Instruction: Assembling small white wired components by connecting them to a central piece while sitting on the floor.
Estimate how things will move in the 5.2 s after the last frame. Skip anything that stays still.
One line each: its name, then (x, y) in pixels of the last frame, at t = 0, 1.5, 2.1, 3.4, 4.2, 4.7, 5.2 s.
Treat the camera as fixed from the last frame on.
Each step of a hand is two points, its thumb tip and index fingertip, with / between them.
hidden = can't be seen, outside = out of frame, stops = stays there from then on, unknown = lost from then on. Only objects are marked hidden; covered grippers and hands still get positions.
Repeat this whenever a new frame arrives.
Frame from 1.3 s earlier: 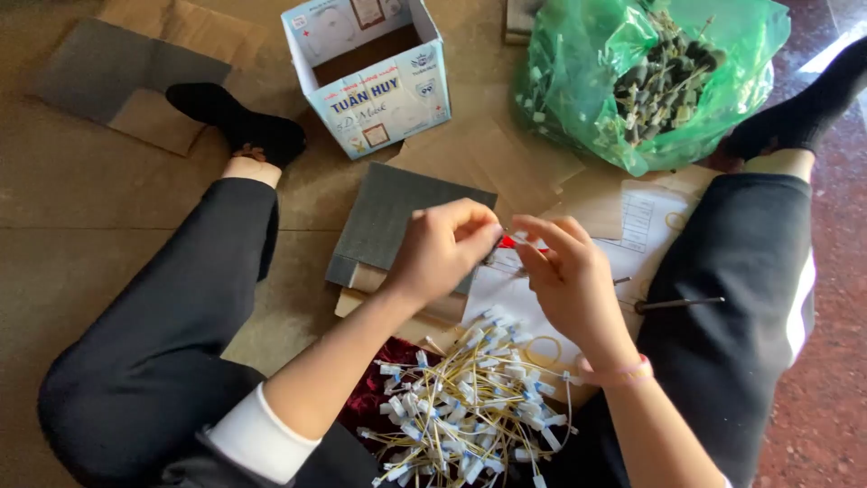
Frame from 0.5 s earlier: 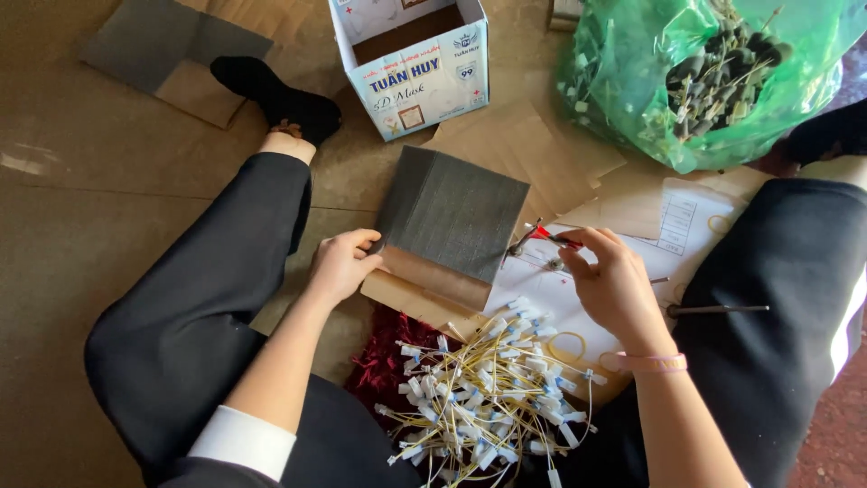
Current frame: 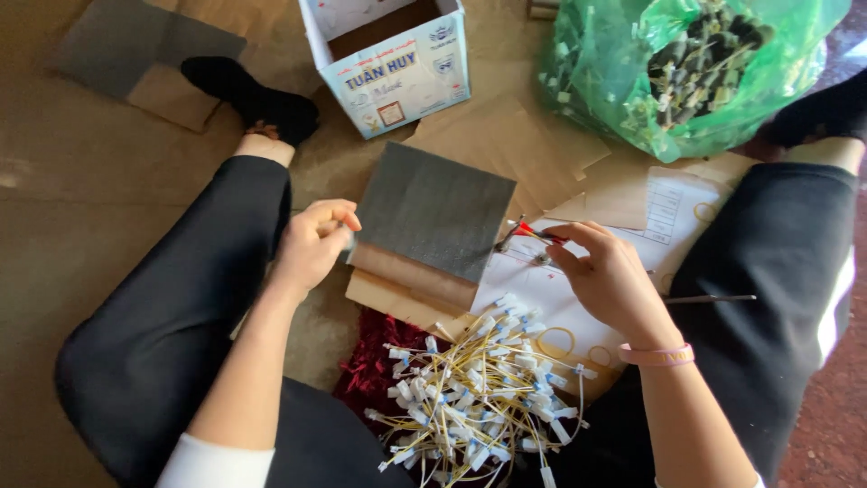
yellow wire with white connectors: (539, 240) (544, 239) (548, 242) (529, 243) (563, 279) hidden hidden
gray foam tape strip: (348, 244) (533, 247) (531, 242) (528, 242) hidden hidden hidden
left hand: (347, 234)/(359, 226) (542, 237)/(513, 233) (501, 207)/(550, 252) (515, 241)/(528, 227) (535, 280)/(552, 276) (575, 346)/(587, 340) (534, 202)/(530, 206)
right hand: (553, 252)/(544, 235) (558, 250)/(549, 228) (561, 240)/(552, 242) (553, 255)/(544, 252) (657, 299)/(645, 301) (569, 365)/(568, 390) (541, 237)/(538, 231)

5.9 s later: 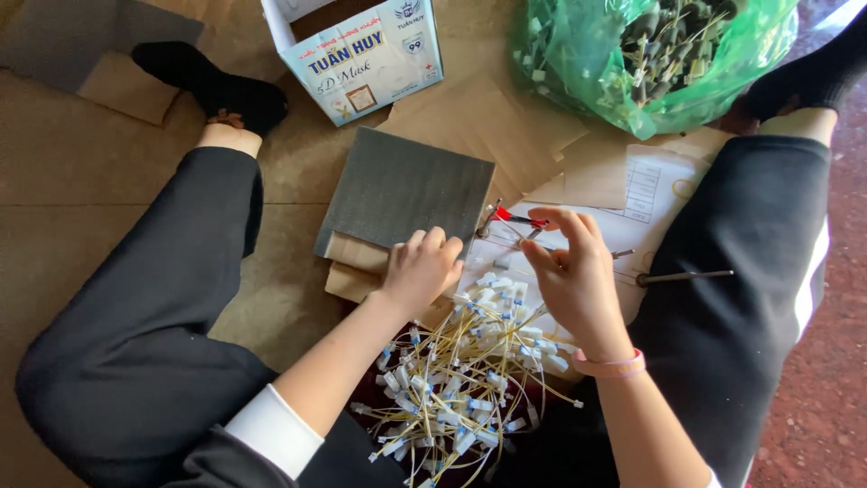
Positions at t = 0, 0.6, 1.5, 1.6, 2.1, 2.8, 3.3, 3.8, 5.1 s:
gray foam tape strip: hidden (438, 251) (530, 264) (524, 258) (518, 234) (517, 233) (512, 236) (511, 238) hidden
left hand: (456, 265)/(452, 254) (426, 256)/(449, 247) (535, 250)/(506, 241) (544, 250)/(510, 246) (518, 236)/(516, 247) (522, 220)/(511, 248) (482, 190)/(510, 227) (507, 250)/(504, 224) (512, 254)/(521, 246)
right hand: (528, 248)/(533, 212) (527, 246)/(531, 212) (538, 247)/(519, 235) (539, 252)/(519, 244) (536, 238)/(530, 212) (535, 243)/(527, 215) (527, 254)/(528, 252) (533, 257)/(529, 251) (601, 303)/(565, 268)

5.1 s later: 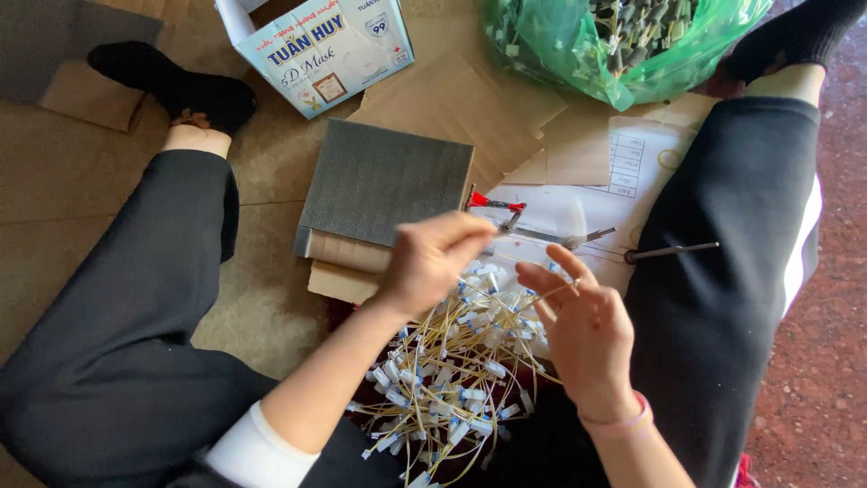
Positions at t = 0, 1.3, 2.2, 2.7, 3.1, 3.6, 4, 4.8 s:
yellow wire with white connectors: (558, 289) (495, 223) (494, 222) (497, 223) (497, 222) (496, 223) (499, 223) (503, 217)
gray foam tape strip: hidden (302, 241) (300, 234) (276, 259) (274, 261) (255, 224) (482, 233) (489, 222)
left hand: (490, 242)/(498, 233) (328, 259)/(316, 222) (307, 242)/(311, 225) (265, 250)/(279, 239) (270, 249)/(266, 253) (254, 227)/(253, 216) (482, 237)/(472, 231) (485, 222)/(478, 221)
right hand: (584, 287)/(547, 252) (506, 239)/(508, 196) (507, 238)/(507, 193) (510, 238)/(507, 194) (510, 238)/(507, 194) (506, 237)/(505, 195) (509, 230)/(507, 195) (509, 227)/(503, 198)

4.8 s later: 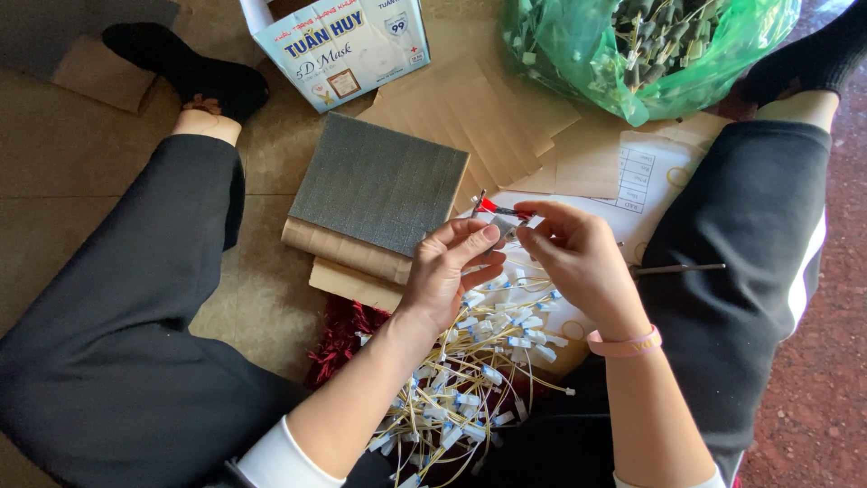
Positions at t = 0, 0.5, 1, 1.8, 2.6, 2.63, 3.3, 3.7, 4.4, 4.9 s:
yellow wire with white connectors: (513, 225) (511, 223) (503, 213) (503, 244) (482, 252) (481, 254) (512, 256) hidden hidden hidden
yellow wire with white connectors: hidden hidden hidden hidden hidden hidden hidden hidden (522, 243) (577, 225)
gray foam tape strip: (500, 229) (499, 235) (498, 228) (495, 252) (481, 251) (480, 254) hidden hidden hidden hidden
left hand: (496, 228)/(488, 227) (502, 218)/(492, 225) (481, 218)/(513, 259) (499, 233)/(508, 230) (474, 239)/(490, 233) (475, 241)/(490, 233) (490, 292)/(518, 261) (471, 254)/(491, 257) (498, 276)/(489, 275) (498, 275)/(507, 271)
right hand: (520, 235)/(515, 206) (523, 230)/(517, 207) (528, 229)/(520, 222) (515, 251)/(508, 252) (507, 264)/(503, 258) (506, 265)/(502, 260) (502, 278)/(503, 293) (539, 245)/(519, 248) (509, 284)/(522, 245) (566, 254)/(557, 231)

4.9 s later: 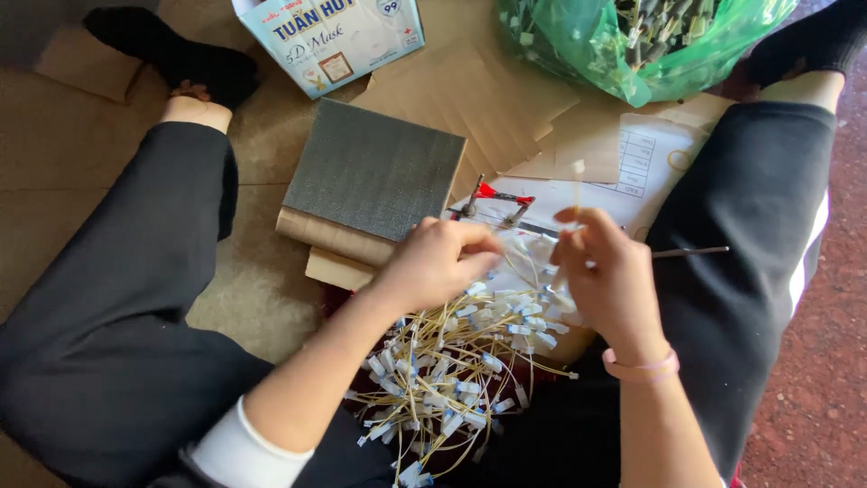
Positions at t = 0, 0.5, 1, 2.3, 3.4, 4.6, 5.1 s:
yellow wire with white connectors: (577, 210) (500, 194) (496, 193) (509, 198) (510, 190) (483, 237) (483, 236)
gray foam tape strip: hidden (408, 233) (406, 233) (464, 227) (498, 198) (486, 220) (481, 251)
left hand: (497, 263)/(506, 259) (473, 293)/(474, 283) (405, 238)/(408, 220) (466, 235)/(472, 206) (492, 229)/(505, 262) (443, 227)/(489, 199) (481, 247)/(487, 236)
right hand: (566, 240)/(557, 217) (519, 189)/(505, 171) (506, 199)/(503, 183) (533, 209)/(522, 192) (536, 199)/(525, 190) (503, 244)/(496, 247) (506, 229)/(500, 226)

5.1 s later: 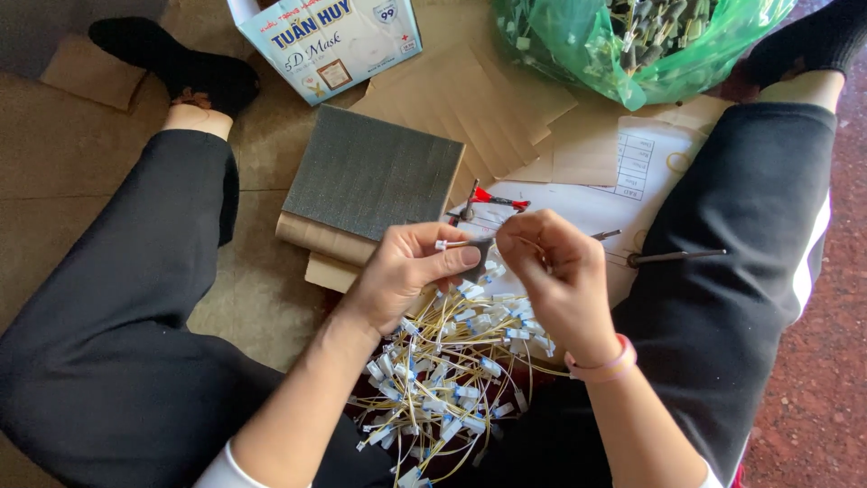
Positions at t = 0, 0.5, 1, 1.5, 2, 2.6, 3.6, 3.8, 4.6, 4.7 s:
yellow wire with white connectors: (477, 244) (474, 247) (465, 246) (473, 228) (494, 200) (501, 207) stops
gray foam tape strip: (475, 259) (469, 268) (449, 308) (466, 259) (476, 255) (496, 219) (493, 225) (492, 226) (495, 219) (494, 216)
left hand: (476, 255)/(482, 243) (468, 259)/(476, 258) (457, 296)/(468, 296) (472, 252)/(477, 248) (475, 264)/(476, 274) (502, 212)/(501, 217) (504, 209)/(503, 214) (506, 208)/(505, 214) (502, 203)/(496, 226) (498, 212)/(490, 238)
right hand: (500, 237)/(493, 234) (503, 235)/(489, 240) (495, 240)/(480, 249) (490, 237)/(486, 242) (515, 208)/(506, 207) (518, 218)/(514, 196) stops

